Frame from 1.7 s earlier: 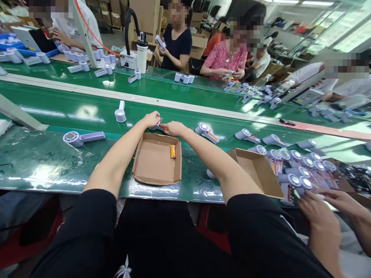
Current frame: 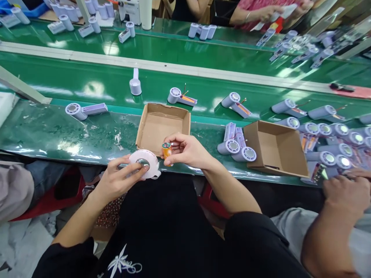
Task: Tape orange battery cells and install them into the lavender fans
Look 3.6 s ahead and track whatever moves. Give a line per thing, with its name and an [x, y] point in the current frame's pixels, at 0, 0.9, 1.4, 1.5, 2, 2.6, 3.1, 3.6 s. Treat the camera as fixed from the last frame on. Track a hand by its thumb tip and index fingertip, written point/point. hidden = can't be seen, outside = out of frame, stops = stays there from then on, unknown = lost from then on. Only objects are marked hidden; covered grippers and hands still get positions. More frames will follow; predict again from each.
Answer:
white tape roll: [143, 164] [164, 146] [179, 139] [185, 136] [175, 151] [118, 152] [115, 150] [113, 148]
lavender handheld fan: [135, 83] [135, 83] [135, 83] [135, 83] [135, 83] [135, 83] [159, 83] [172, 96]
orange battery cell: [167, 152] [187, 150] [207, 147] [215, 144] [206, 151] [268, 124] [261, 115] [254, 106]
left hand: [138, 173]/[150, 171] [161, 170]/[151, 160] [165, 168]/[155, 148] [163, 173]/[163, 157] [157, 161]/[170, 160] [130, 164]/[130, 157] [162, 83]/[156, 87] [169, 102]/[172, 104]
right hand: [162, 169]/[162, 148] [176, 159]/[172, 143] [194, 154]/[192, 135] [201, 151]/[199, 133] [192, 156]/[184, 142] [255, 133]/[250, 118] unknown

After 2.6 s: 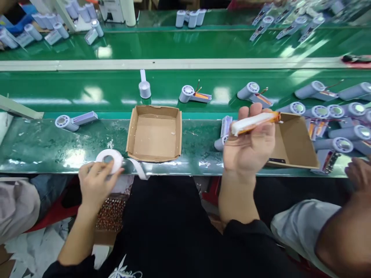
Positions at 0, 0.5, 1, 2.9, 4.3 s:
lavender handheld fan: [144, 86] [145, 87] [161, 99] [171, 101] [182, 116]
orange battery cell: [255, 123] [251, 118] [247, 114] hidden [189, 130]
left hand: [124, 172]/[122, 165] [149, 85]/[144, 89] [160, 103]/[164, 104] unknown

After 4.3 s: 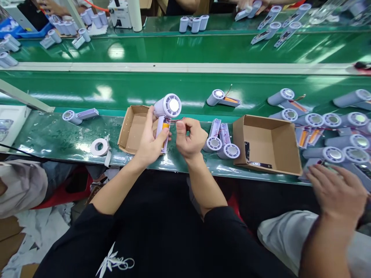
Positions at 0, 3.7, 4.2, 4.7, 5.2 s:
shallow cardboard tray: [137, 130] [139, 131] [163, 127] [95, 194] [92, 194]
lavender handheld fan: [166, 117] [230, 82] hidden hidden hidden
right hand: [178, 123]/[173, 124] [155, 160]/[154, 153] [171, 169]/[173, 174] [126, 228]/[139, 225] [114, 200]/[118, 203]

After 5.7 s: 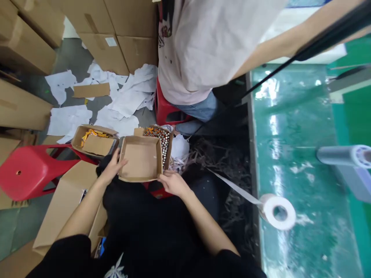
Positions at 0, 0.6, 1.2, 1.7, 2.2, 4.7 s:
shallow cardboard tray: [140, 159] [131, 118] [130, 119] [130, 119] [133, 124] [132, 127]
left hand: [126, 159]/[122, 149] [126, 122]/[122, 119] [152, 131]/[154, 131] [139, 120]/[137, 119] [137, 135]/[139, 136] unknown
right hand: [159, 178]/[158, 180] [146, 133]/[148, 127] [146, 133]/[149, 132] [149, 132]/[150, 131] [150, 126]/[153, 124] [147, 128]/[146, 127]

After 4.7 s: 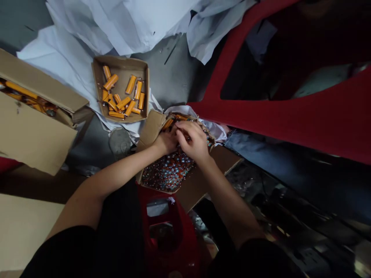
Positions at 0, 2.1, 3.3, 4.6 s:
right hand: [174, 131]/[170, 122] [176, 152]/[178, 151] [152, 144]/[156, 132] [161, 150]/[165, 138]

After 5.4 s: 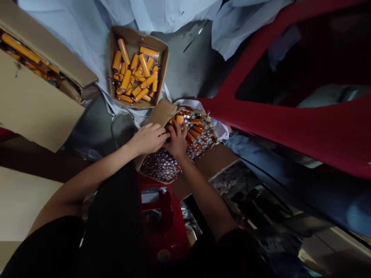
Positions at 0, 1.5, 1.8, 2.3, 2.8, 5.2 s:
handful of orange battery cells: [177, 123] [163, 97] [144, 59] hidden hidden hidden
left hand: [163, 140]/[167, 136] [155, 103]/[153, 92] [145, 92]/[144, 74] [176, 154]/[178, 143] [173, 154]/[175, 147] [138, 65]/[131, 43]
right hand: [160, 141]/[166, 128] [152, 100]/[156, 88] [173, 102]/[171, 95] [171, 120]/[180, 109] [175, 118]/[179, 112] [150, 164]/[155, 138]

